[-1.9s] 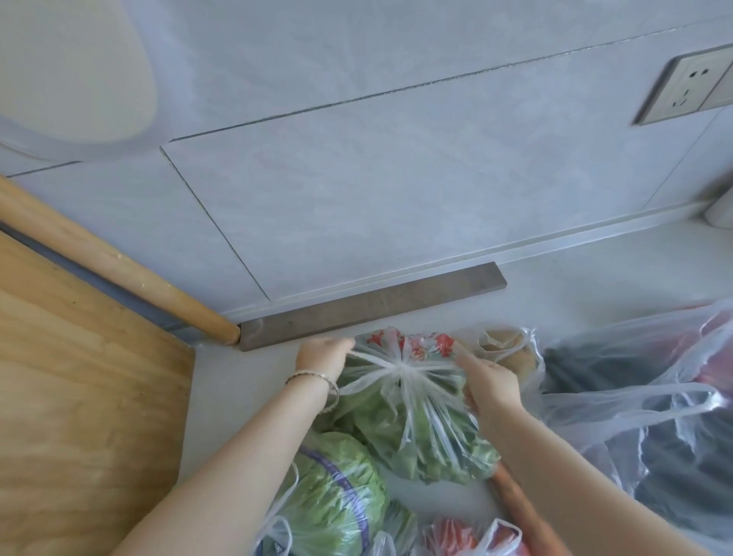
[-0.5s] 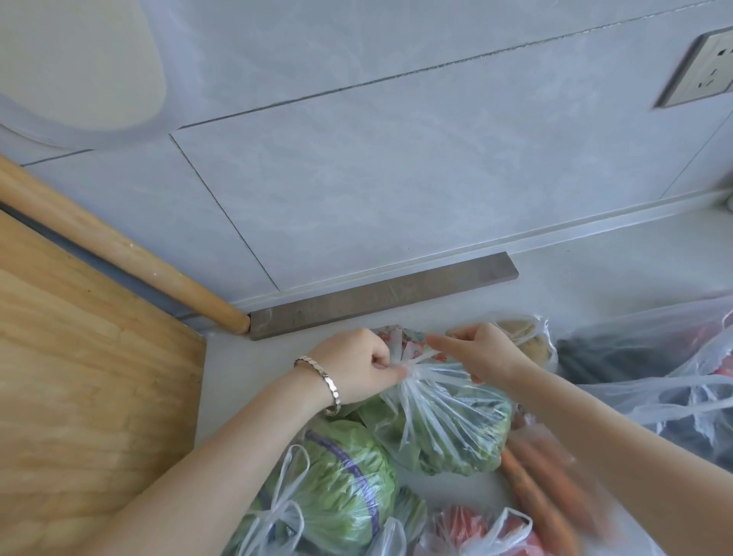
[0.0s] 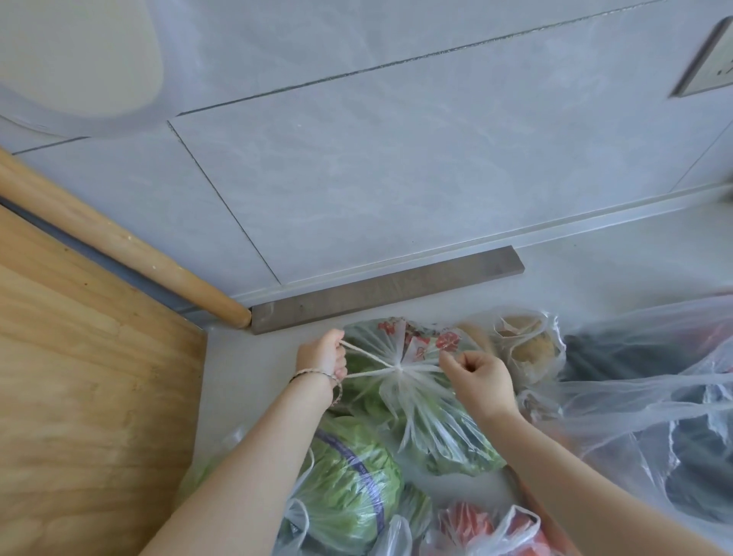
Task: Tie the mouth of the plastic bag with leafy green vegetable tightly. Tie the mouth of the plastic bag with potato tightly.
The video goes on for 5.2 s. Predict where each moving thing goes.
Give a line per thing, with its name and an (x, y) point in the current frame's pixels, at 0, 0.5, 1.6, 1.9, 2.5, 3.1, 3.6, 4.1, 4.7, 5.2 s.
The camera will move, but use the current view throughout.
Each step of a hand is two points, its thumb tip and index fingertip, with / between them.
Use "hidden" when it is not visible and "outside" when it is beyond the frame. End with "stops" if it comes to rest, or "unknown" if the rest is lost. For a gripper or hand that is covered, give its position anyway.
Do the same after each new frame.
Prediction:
plastic bag of leafy greens: (416, 399) (417, 399) (365, 362) stops
small plastic bag of potatoes: (519, 346) (519, 346) (563, 349) (579, 349) (553, 358) (543, 367) (521, 357) (524, 350) (533, 346) (540, 355)
left hand: (342, 333)/(342, 345) (388, 360)/(393, 361) (544, 339)/(548, 322) (541, 366)/(550, 371) (483, 354)/(517, 340) (538, 344)/(535, 295) (481, 344)/(478, 359) (515, 377)/(500, 387) (465, 326)/(479, 325) (525, 362)/(522, 315)
right hand: (443, 357)/(469, 382) (475, 380)/(465, 374) (567, 360)/(544, 357) (585, 385)/(614, 383) (567, 322)/(568, 345) (533, 352)/(513, 343) (544, 332)/(556, 336) (502, 310)/(525, 307) (554, 329)/(554, 346) (523, 357)/(520, 345)

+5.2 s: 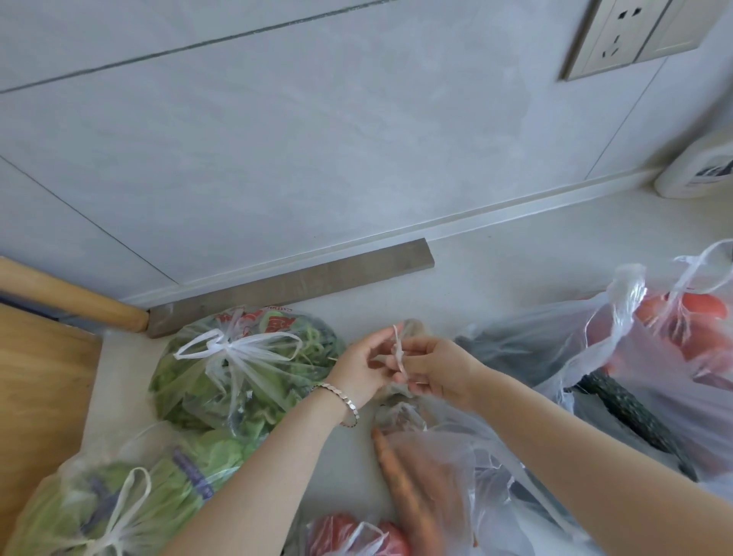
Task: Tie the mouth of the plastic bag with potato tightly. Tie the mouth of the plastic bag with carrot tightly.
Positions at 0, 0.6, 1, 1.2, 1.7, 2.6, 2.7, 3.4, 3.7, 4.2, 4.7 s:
plastic bag of carrots: (424, 484) (424, 484) (424, 484) (424, 484) (424, 484) (447, 510) (455, 523) (421, 502) (426, 513) (401, 519) (438, 530)
left hand: (400, 369)/(400, 320) (388, 348)/(359, 366) (377, 363)/(376, 366) (378, 363)/(377, 372) (371, 366)/(378, 371) (466, 463)/(475, 415) (497, 492)/(495, 428) (303, 396)/(315, 423) (250, 416)/(274, 435) (276, 458)/(277, 499) (400, 518)/(428, 449)
right hand: (390, 366)/(384, 355) (409, 315)/(409, 322) (429, 320)/(424, 311) (427, 319)/(422, 321) (409, 297)/(415, 297) (445, 389)/(442, 377) (481, 415)/(482, 392) (468, 539)/(453, 484) (562, 468)/(554, 476) (525, 371)/(536, 402) (418, 533)/(391, 515)

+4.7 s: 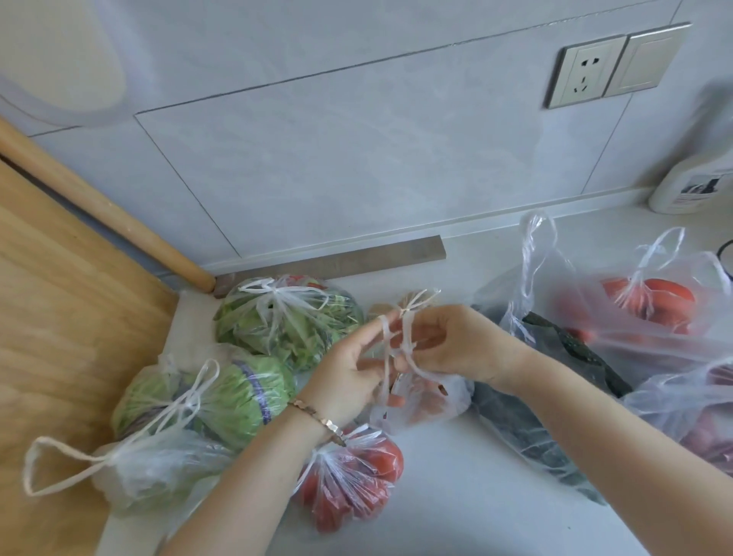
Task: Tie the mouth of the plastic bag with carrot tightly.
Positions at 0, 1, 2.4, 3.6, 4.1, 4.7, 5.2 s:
plastic bag of carrots: (418, 395) (406, 392) (401, 391) (399, 390) (399, 397) (398, 384) (393, 388)
left hand: (390, 366)/(409, 309) (409, 352)/(397, 366) (387, 366)/(372, 367) (377, 349)/(396, 318) (398, 367)/(412, 347) (356, 344)/(338, 371) (332, 346)/(326, 353)
right hand: (399, 361)/(383, 349) (423, 332)/(442, 329) (413, 357)/(423, 359) (418, 348)/(398, 336) (405, 368)/(424, 376) (417, 343)/(424, 353) (415, 355)/(425, 363)

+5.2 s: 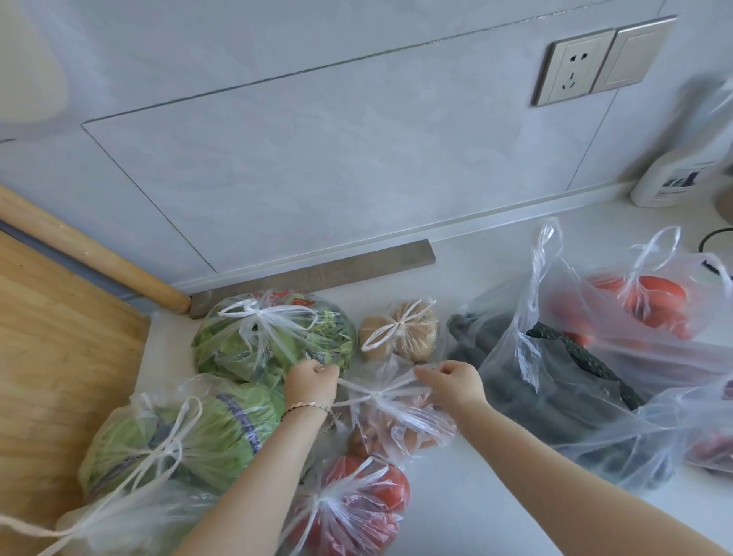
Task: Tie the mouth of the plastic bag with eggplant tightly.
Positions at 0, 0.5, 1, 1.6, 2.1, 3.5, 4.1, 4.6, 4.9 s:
plastic bag of carrots: (395, 413) (424, 402) stops
plastic bag of long dark vegetables: (555, 387) (555, 387) (583, 417) (620, 411) (616, 409) (568, 402) (532, 403) (593, 397) (617, 400)
left hand: (326, 370)/(321, 380) (521, 283)/(500, 240) (627, 278)/(619, 292) (653, 296)/(678, 263) (623, 305)/(645, 300) (497, 330)/(505, 332) (524, 370)/(509, 337) (529, 312)/(561, 327) (586, 325)/(564, 331)
right hand: (416, 374)/(428, 383) (610, 260)/(608, 243) (711, 380)/outside (681, 281)/(677, 291) (635, 282)/(647, 294) (645, 354)/(662, 374) (563, 390)/(559, 415) (626, 324)/(658, 339) (620, 327)/(671, 350)

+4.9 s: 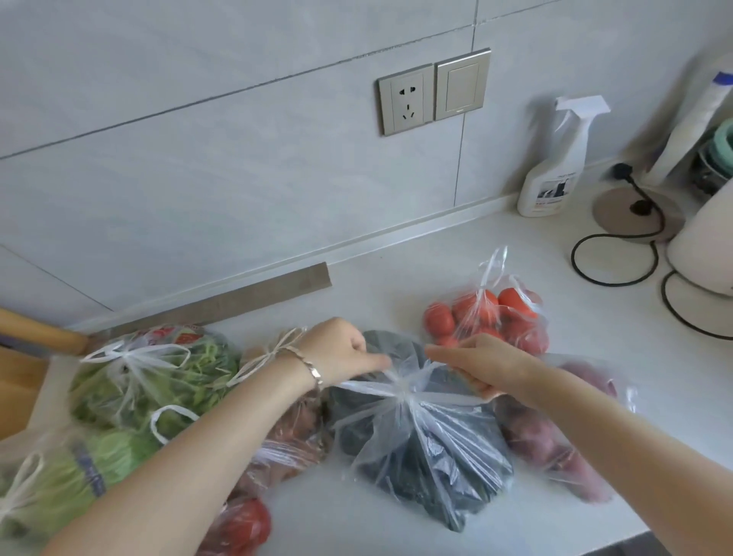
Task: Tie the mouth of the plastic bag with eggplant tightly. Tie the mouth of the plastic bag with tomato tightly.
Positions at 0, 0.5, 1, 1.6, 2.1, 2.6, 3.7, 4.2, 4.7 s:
plastic bag of long dark vegetables: (418, 424) (412, 422) (421, 438) (416, 425) (420, 425) (415, 430) (399, 417) stops
plastic bag of tomatoes: (487, 320) (487, 320) (487, 320) (487, 320) (487, 320) (487, 320) (508, 318) (504, 318) (506, 326)
left hand: (389, 354)/(352, 365) (342, 365)/(331, 385) (404, 380)/(429, 326) (350, 363)/(356, 374) (363, 371)/(345, 396) (368, 340)/(362, 351) (461, 252)/(445, 250) (488, 267)/(492, 246) (536, 290)/(533, 272)
right hand: (424, 352)/(457, 373) (466, 396)/(491, 406) (391, 383)/(376, 382) (435, 374)/(458, 382) (459, 378)/(479, 379) (445, 372)/(450, 368) (589, 268)/(609, 279) (551, 258)/(549, 251) (504, 282)/(523, 276)

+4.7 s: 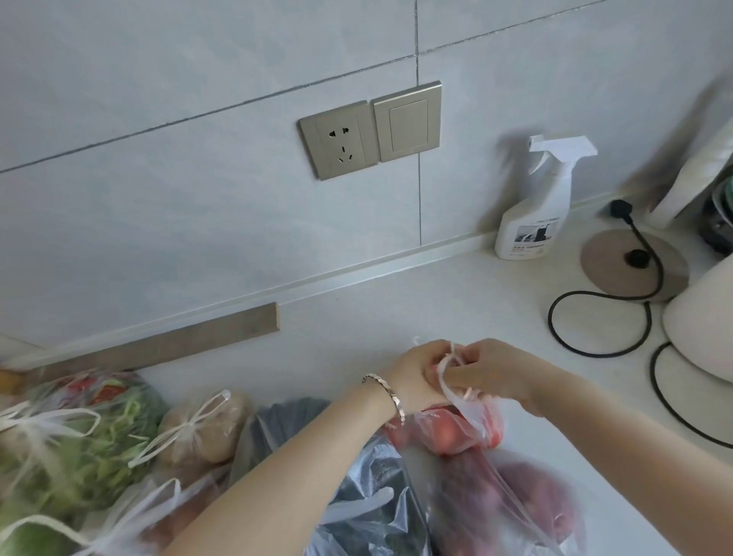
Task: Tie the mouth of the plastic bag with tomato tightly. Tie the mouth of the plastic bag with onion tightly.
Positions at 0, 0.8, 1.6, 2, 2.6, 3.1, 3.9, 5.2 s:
plastic bag of tomatoes: (447, 420) (440, 401) (445, 407) (446, 405) (439, 401) (441, 403) (457, 445) (457, 445)
plastic bag of red onions: (504, 504) (504, 504) (504, 504) (504, 504) (504, 504) (504, 504) outside (522, 546)
left hand: (475, 392)/(470, 373) (387, 447)/(377, 446) (443, 406)/(453, 359) (409, 391)/(409, 403) (434, 406)/(416, 340) (418, 393)/(410, 363) (513, 495)/(518, 528) (502, 526)/(537, 480)
right hand: (436, 382)/(454, 383) (467, 338)/(483, 350) (432, 395)/(420, 388) (469, 388)/(485, 406) (443, 357)/(459, 342) (446, 383)/(447, 347) outside (538, 546)/(514, 496)

